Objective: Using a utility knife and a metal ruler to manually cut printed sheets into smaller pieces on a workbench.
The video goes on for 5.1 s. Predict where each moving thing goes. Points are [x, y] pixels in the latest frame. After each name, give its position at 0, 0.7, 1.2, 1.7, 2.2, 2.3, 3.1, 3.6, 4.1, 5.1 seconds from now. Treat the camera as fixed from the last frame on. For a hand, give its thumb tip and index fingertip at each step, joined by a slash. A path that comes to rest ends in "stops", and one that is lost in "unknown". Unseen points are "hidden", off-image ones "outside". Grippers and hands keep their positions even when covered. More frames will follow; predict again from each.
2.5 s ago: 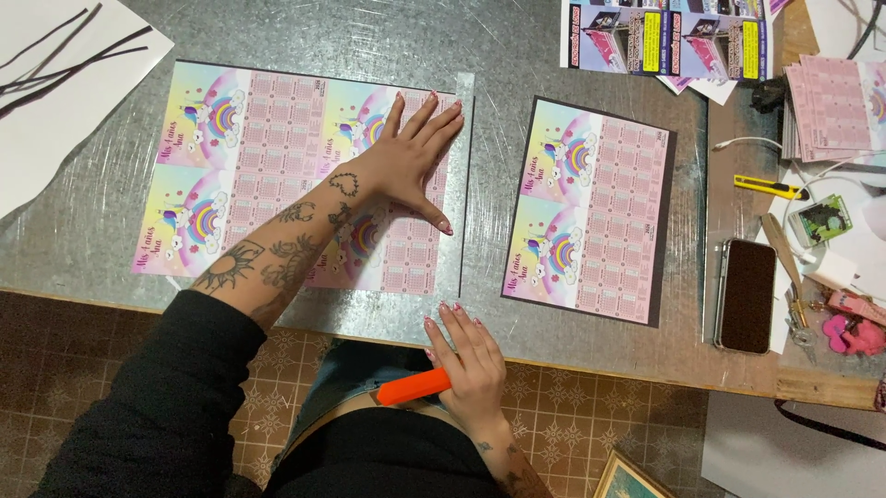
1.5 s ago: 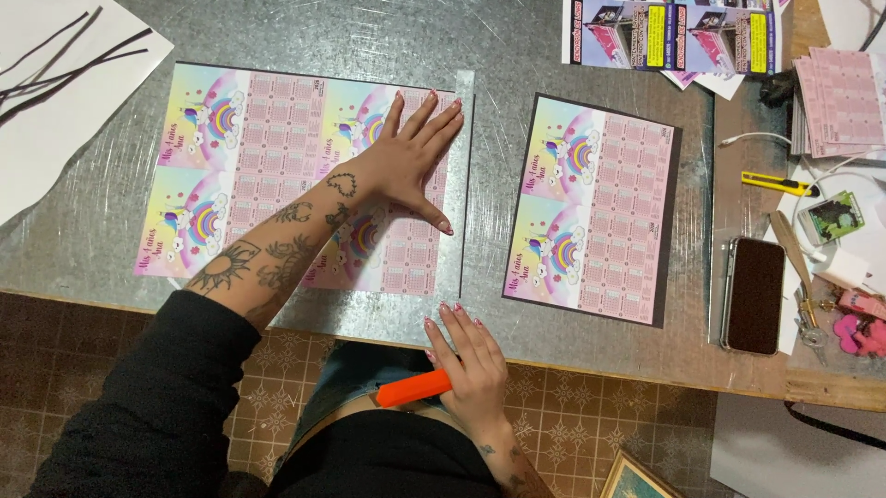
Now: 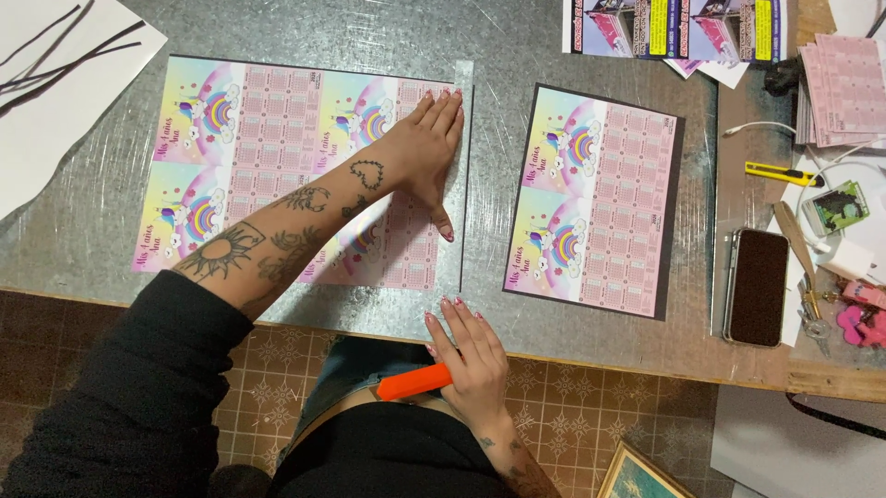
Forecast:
orange utility knife: [419, 380] [512, 193] [483, 112] [478, 109] [476, 112] [475, 112] [469, 168] [468, 204] [507, 193] [480, 117]
left hand: [443, 242]/[464, 110] [447, 222]/[466, 114] [448, 158]/[464, 108] [448, 159]/[458, 107] [452, 152]/[461, 108] [452, 153]/[461, 109] [454, 163]/[462, 113] [450, 155]/[461, 112] [448, 170]/[460, 107] [445, 198]/[458, 112]
right hand: [434, 341]/[428, 316] [508, 225]/[519, 220] [486, 136]/[490, 101] [478, 130]/[482, 106] [477, 134]/[482, 105] [477, 135]/[482, 108] [473, 198]/[478, 166] [473, 233]/[477, 200] [505, 215]/[514, 178] [482, 136]/[491, 111]

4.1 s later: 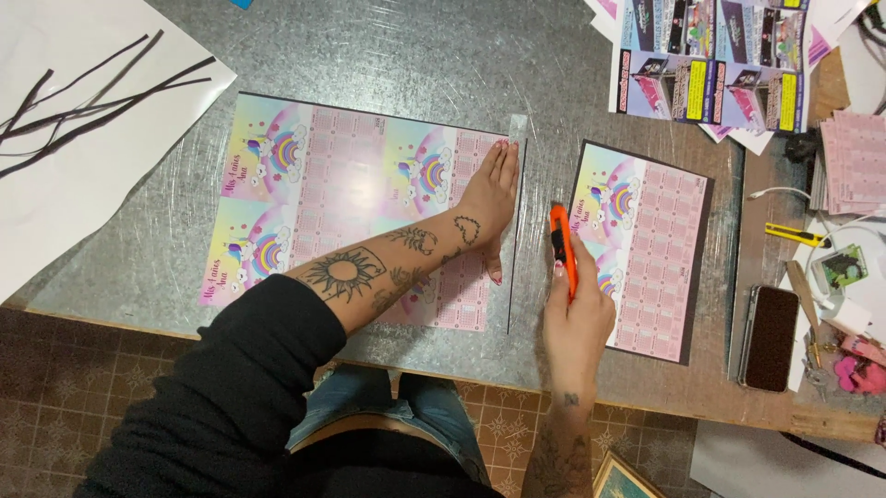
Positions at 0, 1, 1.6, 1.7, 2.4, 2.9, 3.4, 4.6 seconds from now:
orange utility knife: [563, 250] [536, 172] [537, 187] [534, 189] [530, 193] [528, 197] [551, 203] [567, 231]
left hand: [506, 222]/[520, 165] [500, 247]/[518, 167] [511, 215]/[520, 167] [514, 216]/[521, 167] [512, 212]/[518, 167] [505, 247]/[517, 163] [505, 283]/[514, 158] [527, 161]/[551, 136]
right hand: [562, 271]/[569, 236] [537, 191]/[545, 166] [539, 207]/[545, 181] [535, 207]/[542, 181] [532, 215]/[539, 186] [531, 222]/[537, 193] [551, 221]/[557, 190] [568, 250]/[579, 223]

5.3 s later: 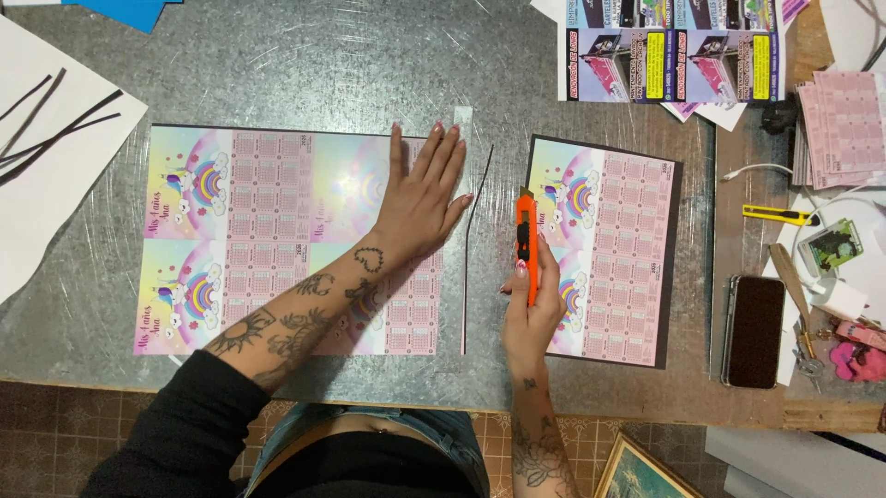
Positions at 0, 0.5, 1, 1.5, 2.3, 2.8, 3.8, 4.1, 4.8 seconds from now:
orange utility knife: [527, 248] [533, 251] [489, 172] [506, 204] [477, 258] [480, 266] stops
metal ruler: [457, 239] [454, 244] [426, 252] [424, 253] [427, 256] [450, 261] [457, 263] stops
left hand: [474, 195]/[465, 144] [456, 223]/[455, 163] [444, 265]/[423, 180] [431, 301]/[424, 187] [437, 313]/[436, 212] [463, 335]/[459, 228] [458, 339]/[462, 229] [462, 346]/[458, 225] [461, 352]/[457, 227]
right hand: [527, 270]/[534, 244] [530, 271]/[516, 265] [495, 188]/[484, 197] [514, 227]/[518, 204] [482, 285]/[480, 252] [484, 290]/[481, 257] [488, 289]/[484, 256] stops

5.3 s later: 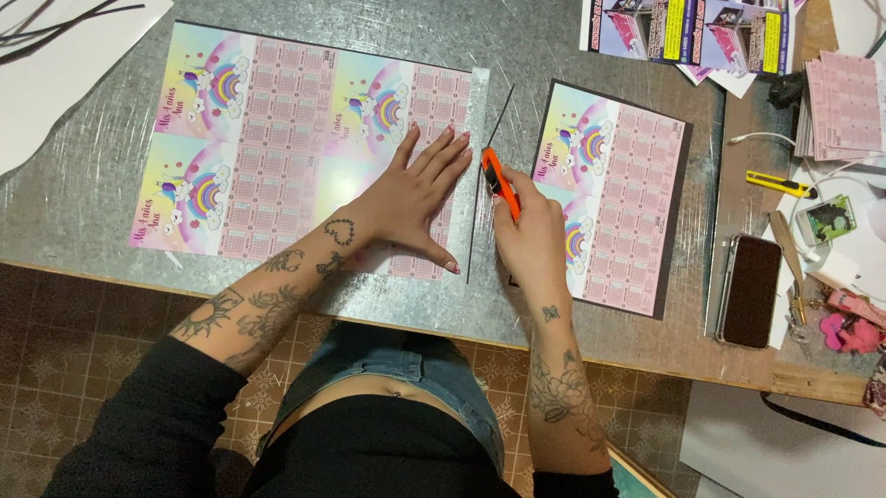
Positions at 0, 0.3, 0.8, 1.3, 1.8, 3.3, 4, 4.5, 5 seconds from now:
orange utility knife: [500, 184] [500, 184] [494, 189] [488, 213] [483, 224] [471, 329] [486, 197] [480, 191] [479, 201]
right hand: [502, 200]/[502, 172] [501, 203]/[500, 173] [494, 211]/[498, 180] [487, 240]/[491, 208] [486, 257]/[487, 223] [470, 367]/[478, 327] [489, 229]/[498, 182] [480, 224]/[487, 186] [480, 226]/[486, 193]

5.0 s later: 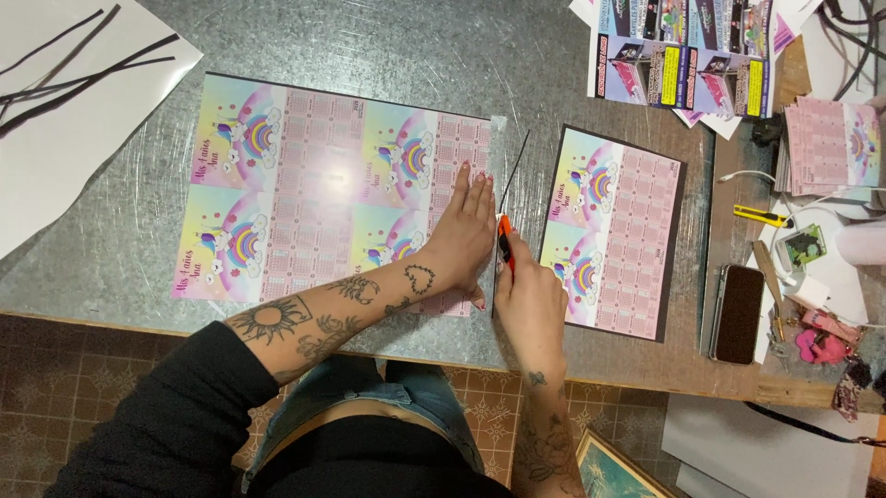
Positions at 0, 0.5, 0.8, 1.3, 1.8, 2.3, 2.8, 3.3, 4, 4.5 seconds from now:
orange utility knife: [507, 246] [505, 257] [504, 257] [501, 272] [502, 281] [498, 305] [496, 319] [494, 350] [523, 271] [518, 241]
right hand: [509, 271]/[512, 238] [510, 283]/[511, 249] [506, 284]/[510, 251] [502, 303]/[508, 266] [502, 311]/[509, 274] [498, 335]/[506, 297] [494, 349]/[503, 312] [493, 384]/[502, 343] [527, 295]/[533, 259] [520, 266]/[524, 231]

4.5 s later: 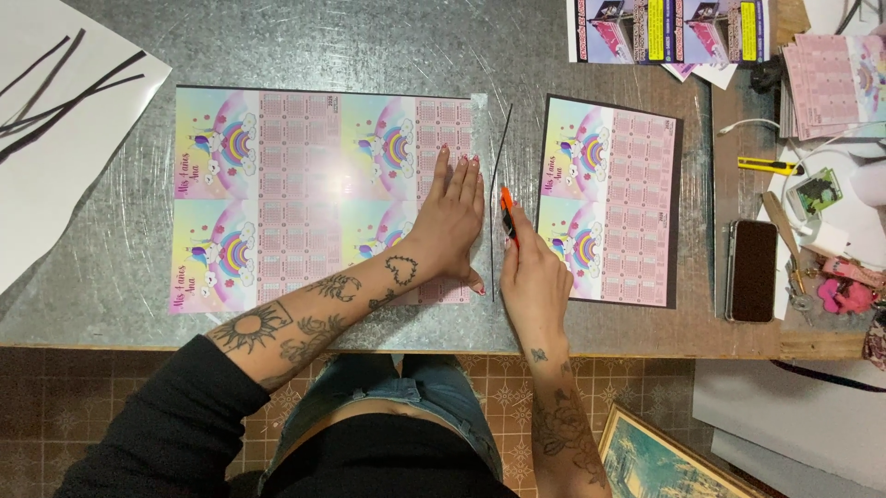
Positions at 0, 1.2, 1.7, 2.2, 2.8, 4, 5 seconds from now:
orange utility knife: [509, 220] [532, 228] [501, 240] [495, 241] [494, 277] [499, 346] [527, 277]
metal ruler: [482, 210] [480, 211] [480, 214] [480, 210] [480, 210] [480, 209] [451, 208]
left hand: [479, 293]/[481, 183] [480, 297]/[480, 181] [480, 294]/[480, 182] [477, 291]/[480, 183] [476, 294]/[480, 183] [478, 299]/[480, 179] [486, 264]/[503, 221]
right hand: [514, 246]/[514, 209] [539, 258]/[546, 218] [508, 271]/[507, 229] [504, 269]/[502, 234] [504, 303]/[503, 267] [503, 385]/[505, 339] [529, 300]/[530, 275]

